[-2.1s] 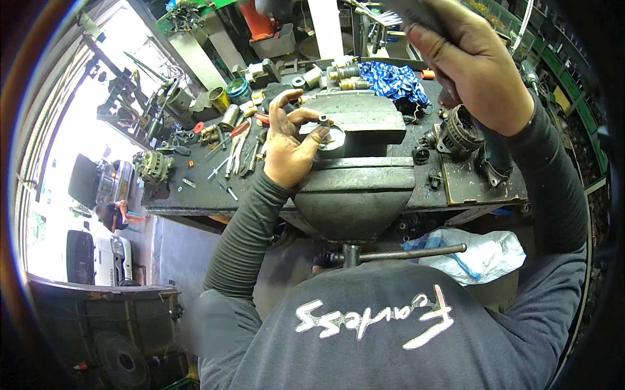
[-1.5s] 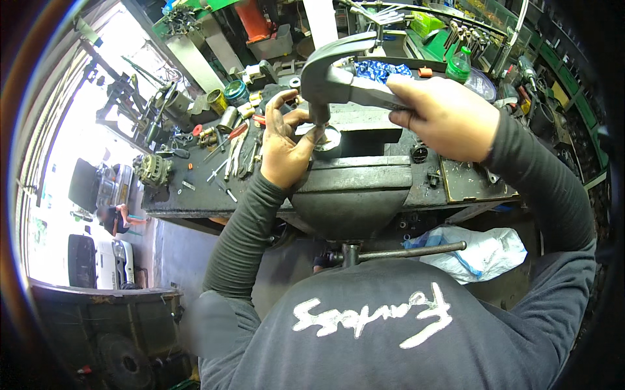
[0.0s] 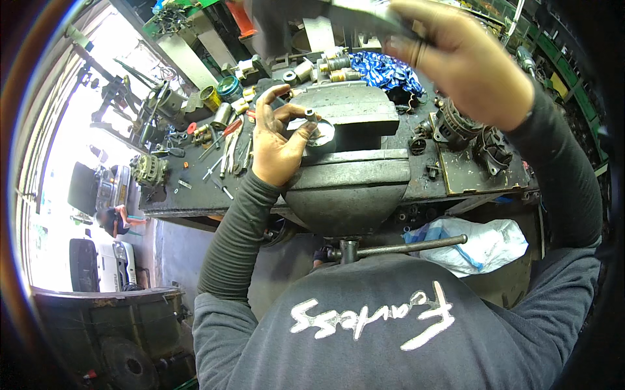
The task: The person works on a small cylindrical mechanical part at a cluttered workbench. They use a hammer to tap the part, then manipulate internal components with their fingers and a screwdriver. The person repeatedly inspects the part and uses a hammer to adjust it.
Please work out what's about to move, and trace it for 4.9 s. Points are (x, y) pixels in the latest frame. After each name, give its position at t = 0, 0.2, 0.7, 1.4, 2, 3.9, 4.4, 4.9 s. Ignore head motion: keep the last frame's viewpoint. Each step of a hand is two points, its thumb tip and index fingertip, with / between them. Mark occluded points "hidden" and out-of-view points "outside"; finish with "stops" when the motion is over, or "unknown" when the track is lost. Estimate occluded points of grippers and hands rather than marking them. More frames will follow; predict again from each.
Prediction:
claw hammer with blue handle: (356, 19) (363, 34) (372, 74) (481, 227) (385, 292) (237, 151) stops
small steel socket used as a punch: (310, 115) (316, 115) (315, 113) (237, 182) hidden hidden hidden hidden
left hand: (313, 122)/(284, 87) (318, 124)/(291, 86) (318, 123)/(289, 84) (228, 175)/(217, 175) (242, 151)/(240, 133) (319, 158)/(313, 115) (334, 147)/(317, 118) (337, 141)/(312, 118)
right hand: (380, 48)/(376, 32) (376, 83)/(374, 59) (400, 100)/(398, 82) (473, 247)/(475, 241) (369, 319)/(381, 298) (419, 265)/(422, 257) (472, 238)/(455, 229) (509, 223)/(497, 234)

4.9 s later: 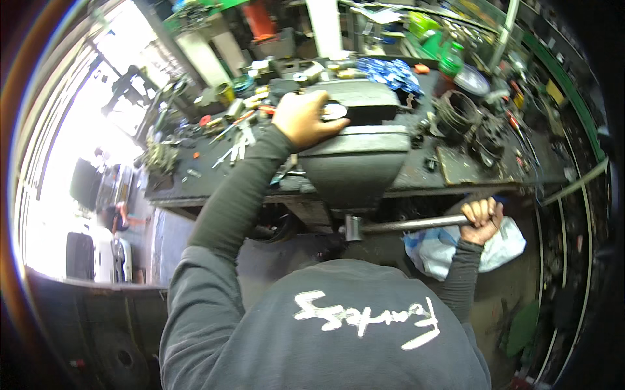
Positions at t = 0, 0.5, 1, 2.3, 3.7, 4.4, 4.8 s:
cylindrical metal solenoid: (333, 113) (361, 105) (349, 102) (333, 122) (231, 169) (245, 173) (244, 172)
steel vise handle bar: (415, 225) (337, 238) hidden (357, 214) stops
left hand: (345, 123)/(323, 104) (365, 122)/(346, 101) (361, 131)/(355, 108) (327, 120)/(305, 113) (240, 174)/(228, 152) (250, 184)/(252, 166) (248, 182)/(251, 164)
right hand: (503, 203)/(492, 214) (459, 183)/(429, 184) (242, 236)/(249, 224) (416, 308)/(408, 310) (419, 246)/(410, 239) (247, 185)/(253, 165) (244, 182)/(250, 164)

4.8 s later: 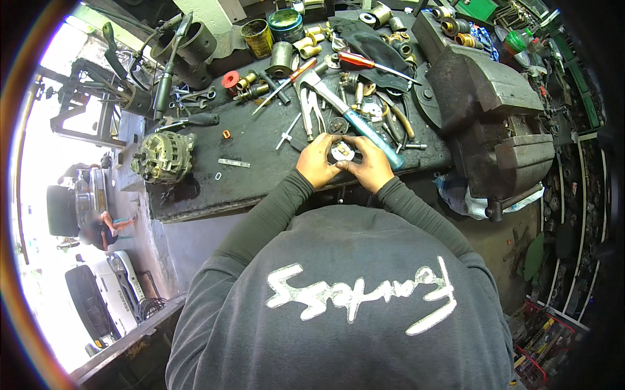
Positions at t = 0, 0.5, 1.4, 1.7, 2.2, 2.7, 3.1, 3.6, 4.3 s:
cylindrical metal solenoid: (342, 152) (342, 151) (339, 153) (339, 153) (338, 154) (342, 151) (344, 151) (346, 158) (362, 186)
left hand: (340, 163)/(339, 138) (340, 159)/(339, 138) (343, 162)/(339, 139) (344, 163)/(339, 139) (344, 163)/(340, 139) (352, 162)/(345, 139) (362, 158)/(352, 139) (358, 159)/(353, 146) (372, 191)/(374, 177)
right hand: (340, 165)/(344, 139) (343, 154)/(350, 146) (347, 148)/(345, 142) (347, 148)/(346, 143) (347, 151)/(347, 145) (354, 145)/(358, 141) (386, 150)/(379, 149) (369, 155)/(365, 150) (399, 178)/(396, 174)

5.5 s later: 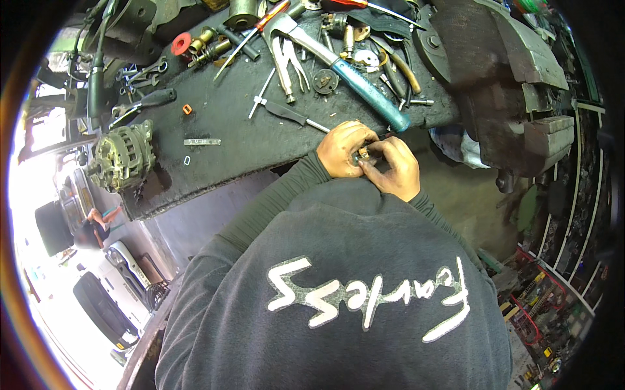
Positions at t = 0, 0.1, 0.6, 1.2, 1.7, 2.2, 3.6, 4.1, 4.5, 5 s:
claw hammer with blue handle: (337, 65) (337, 65) (337, 65) (337, 65) (337, 65) (337, 65) (330, 60) (461, 120) (409, 197) (426, 198)
right hand: (365, 163)/(372, 150) (364, 165)/(372, 151) (369, 159)/(371, 151) (370, 162)/(372, 159) (371, 159)/(371, 153) (388, 154)/(386, 142) (344, 87)/(348, 62) (440, 143)/(434, 119) (405, 205)/(413, 200) (405, 202)/(413, 195)

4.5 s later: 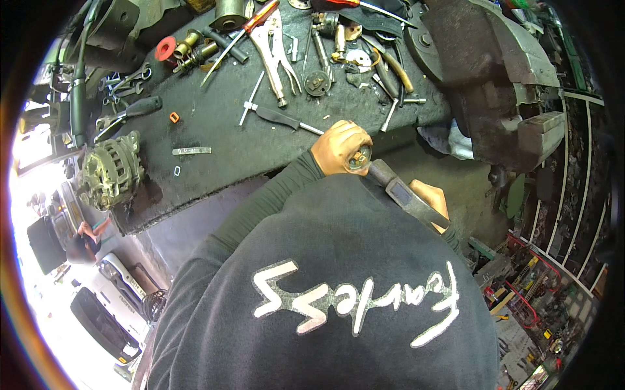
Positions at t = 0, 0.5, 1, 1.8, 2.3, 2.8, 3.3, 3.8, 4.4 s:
claw hammer with blue handle: (408, 198) (426, 197) (404, 190) (393, 197) (435, 197) (398, 181) (413, 189) (416, 182) (413, 163)
right hand: (402, 203)/(410, 197) (401, 200)/(409, 193) (397, 198)/(405, 193) (393, 197)/(399, 190) (400, 194)/(409, 193) (392, 198)/(397, 187) (395, 193)/(404, 190) (395, 192)/(401, 181) (410, 179)/(411, 171)

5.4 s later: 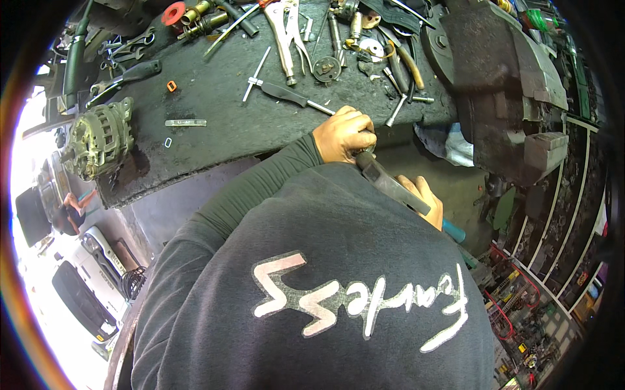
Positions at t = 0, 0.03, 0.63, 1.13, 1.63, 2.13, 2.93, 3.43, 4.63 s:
claw hammer with blue handle: (398, 190) (399, 190) (419, 175) (431, 159) (430, 145) (413, 101) (410, 104) (402, 90) (415, 32)
right hand: (392, 200)/(397, 178) (392, 200)/(396, 178) (408, 187)/(414, 178) (423, 168)/(425, 167) (422, 151)/(423, 147) (406, 105)/(408, 102) (406, 110)/(403, 106) (399, 87)/(398, 82) (360, 34)/(346, 25)

